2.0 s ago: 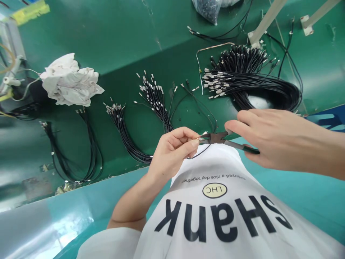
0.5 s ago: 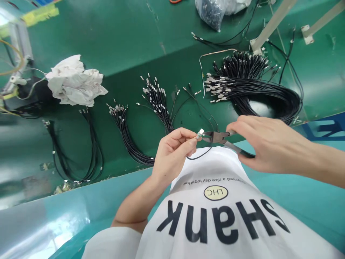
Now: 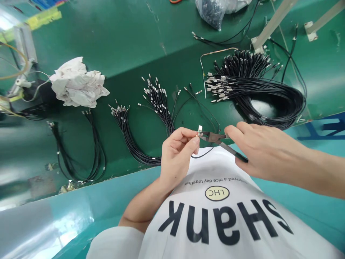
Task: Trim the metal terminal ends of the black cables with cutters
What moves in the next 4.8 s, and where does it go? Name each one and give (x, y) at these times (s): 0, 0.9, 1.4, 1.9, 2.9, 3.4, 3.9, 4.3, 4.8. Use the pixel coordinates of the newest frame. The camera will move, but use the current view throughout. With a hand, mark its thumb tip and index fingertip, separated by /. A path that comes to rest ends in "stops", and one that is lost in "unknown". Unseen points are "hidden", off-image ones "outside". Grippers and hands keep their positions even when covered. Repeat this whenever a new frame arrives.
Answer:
green-handled cutters: (221, 142) (236, 139) (218, 143) (221, 146) (217, 141) (218, 141) (222, 148) (225, 151) (217, 137)
right hand: (240, 151)/(234, 143) (241, 167)/(237, 157) (233, 156)/(228, 147) (240, 162)/(232, 154) (230, 154)/(227, 146) (239, 153)/(230, 148) (235, 166)/(232, 159) (240, 183)/(231, 167) (229, 148)/(225, 138)

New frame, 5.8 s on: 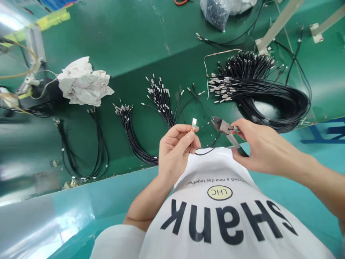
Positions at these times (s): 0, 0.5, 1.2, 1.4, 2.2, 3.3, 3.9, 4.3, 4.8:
green-handled cutters: (229, 132) (220, 140) (222, 140) (224, 141) (222, 141) (235, 108) (238, 113) (234, 128) (226, 142)
black cable with metal terminals: (215, 145) (217, 148) (220, 148) (218, 147) (217, 148) (214, 139) (221, 142) (224, 139) (218, 143)
left hand: (195, 133)/(196, 132) (199, 137)/(198, 134) (201, 137)/(202, 133) (199, 136)/(201, 134) (199, 139)/(201, 135) (204, 142)/(207, 138) (216, 144)/(217, 144) (211, 136)/(209, 140) (204, 135)/(205, 137)
right hand: (237, 150)/(231, 137) (237, 150)/(234, 144) (242, 153)/(237, 148) (240, 159)/(239, 152) (243, 153)/(236, 144) (221, 136)/(228, 121) (224, 142)/(229, 127) (236, 147)/(233, 131) (237, 150)/(233, 139)

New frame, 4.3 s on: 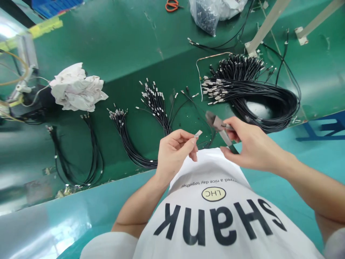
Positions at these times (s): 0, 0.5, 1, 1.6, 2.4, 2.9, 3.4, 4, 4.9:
green-handled cutters: (222, 129) (216, 143) (216, 143) (219, 143) (221, 153) (223, 160) (220, 156) (220, 157) (219, 159)
black cable with metal terminals: (211, 141) (205, 145) (205, 146) (206, 146) (207, 142) (205, 143) stops
left hand: (198, 139)/(196, 142) (192, 138)/(192, 139) (195, 141)/(195, 141) (195, 144)/(197, 145) (197, 155)/(199, 155) (198, 154)/(198, 158) (198, 156)/(198, 156) (195, 152)/(193, 155) (194, 153)/(193, 155)
right hand: (224, 148)/(221, 132) (226, 151)/(222, 140) (232, 151)/(228, 143) (238, 144)/(234, 142) (245, 154)/(236, 155) (240, 169)/(234, 163) (236, 165)/(233, 160) (235, 169)/(227, 166) (229, 174)/(221, 166)

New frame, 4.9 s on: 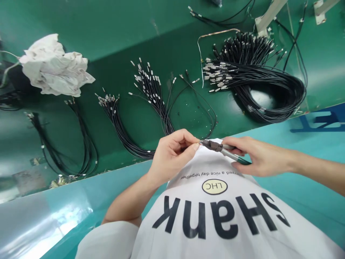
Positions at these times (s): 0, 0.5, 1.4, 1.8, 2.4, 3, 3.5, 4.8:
green-handled cutters: (224, 150) (220, 145) (223, 154) (223, 153) (219, 144) (227, 137) (214, 138) (213, 137)
black cable with metal terminals: (211, 132) (211, 131) (212, 132) (211, 131) (210, 129) (211, 131) (213, 126) (215, 125)
left hand: (199, 145)/(198, 147) (195, 142)/(199, 144) (194, 139)/(197, 140) (196, 138)/(198, 139) (197, 141)/(203, 138) (197, 141)/(200, 143) (188, 129)/(192, 128) (190, 129)/(192, 129)
right hand: (235, 166)/(227, 159) (233, 157)/(227, 145) (226, 179)/(223, 166) (227, 180)/(224, 168) (233, 154)/(227, 142) (231, 153)/(235, 148) (224, 148)/(220, 136) (229, 154)/(224, 147)

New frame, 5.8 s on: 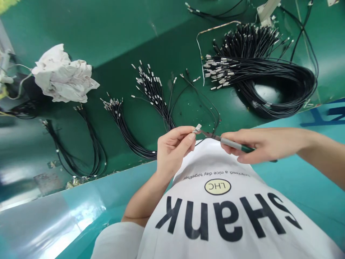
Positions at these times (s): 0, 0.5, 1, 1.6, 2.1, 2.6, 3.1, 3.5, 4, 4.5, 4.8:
green-handled cutters: (229, 143) (216, 137) (225, 145) (236, 120) (227, 138) (230, 144) (231, 147) (232, 140) (221, 144) stops
left hand: (196, 135)/(197, 131) (195, 131)/(195, 133) (195, 132)/(197, 131) (194, 132)/(197, 132) (203, 140)/(205, 138) (203, 141)/(206, 142) (204, 140)/(208, 142) (200, 143)/(203, 146) (197, 140)/(198, 139) stops
right hand: (240, 160)/(235, 157) (227, 149)/(221, 138) (229, 163)/(226, 158) (240, 136)/(241, 126) (246, 143)/(243, 136) (246, 160)/(242, 156) (237, 168)/(235, 159) (246, 150)/(238, 141) (238, 155)/(235, 148) (238, 154)/(233, 151) (235, 160)/(233, 156)

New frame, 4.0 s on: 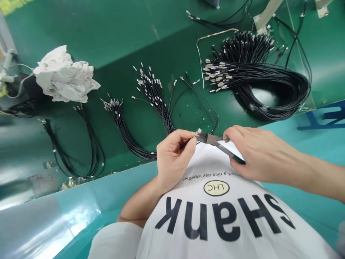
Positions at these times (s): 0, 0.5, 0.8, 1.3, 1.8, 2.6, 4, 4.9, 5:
green-handled cutters: (219, 143) (218, 142) (217, 144) (218, 142) (217, 141) (223, 140) (221, 147) (226, 144) (227, 145)
left hand: (196, 139)/(197, 138) (195, 138)/(197, 139) (196, 136)/(197, 137) (196, 136)/(198, 136) (195, 136)/(197, 135) (196, 136)/(197, 136) (195, 131)/(196, 133) (204, 146)/(206, 146) (206, 148)/(207, 148)
right hand: (235, 154)/(232, 147) (235, 153)/(231, 150) (233, 159)/(230, 155) (233, 153)/(231, 147) (235, 150)/(231, 148) (232, 153)/(227, 142) (222, 170)/(226, 159) (244, 147)/(238, 139) (244, 149)/(240, 141)

